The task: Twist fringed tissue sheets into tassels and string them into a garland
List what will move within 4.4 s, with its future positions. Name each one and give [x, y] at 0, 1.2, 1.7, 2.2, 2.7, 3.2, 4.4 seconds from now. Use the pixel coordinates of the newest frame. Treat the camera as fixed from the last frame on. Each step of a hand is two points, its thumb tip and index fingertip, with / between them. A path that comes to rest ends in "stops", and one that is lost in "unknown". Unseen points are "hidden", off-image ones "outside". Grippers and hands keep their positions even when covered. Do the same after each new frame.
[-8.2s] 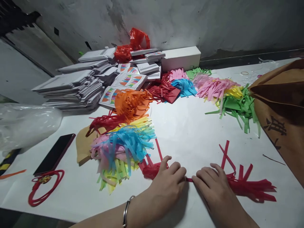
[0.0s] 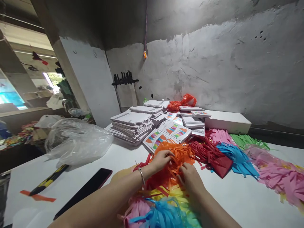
orange fringed tissue sheet: hidden hidden hidden hidden [190, 160] [189, 161] outside
pile of orange fringed tissue: [173, 160] [174, 159] [174, 160] [173, 160] [173, 157] [171, 157] [175, 154]
left hand: [171, 156]/[174, 157] [177, 169]/[180, 171] [176, 165]/[181, 165] [177, 166]/[182, 161] [190, 171]/[187, 174] [185, 166]/[183, 171] [227, 201]/[225, 168]
right hand: [181, 174]/[180, 174] [192, 173]/[187, 172] [183, 178]/[182, 175] [187, 173]/[189, 178] [197, 167]/[196, 166] [199, 159]/[196, 161] outside

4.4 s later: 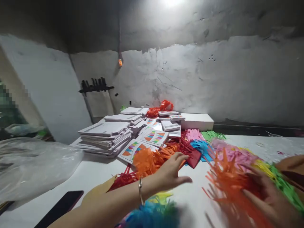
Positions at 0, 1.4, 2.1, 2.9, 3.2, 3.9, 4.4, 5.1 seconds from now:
orange fringed tissue sheet: [235, 190] outside outside outside outside outside outside outside
left hand: [192, 184]/[191, 160] outside unknown

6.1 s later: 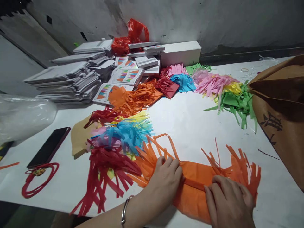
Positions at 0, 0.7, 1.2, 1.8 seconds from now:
left hand: [179, 174]/[179, 178] [186, 182]/[186, 186] [186, 183]/[186, 187] [192, 191]/[187, 191]
right hand: [211, 186]/[209, 190] [199, 189]/[189, 186] [214, 197]/[206, 196] [207, 198]/[197, 191]

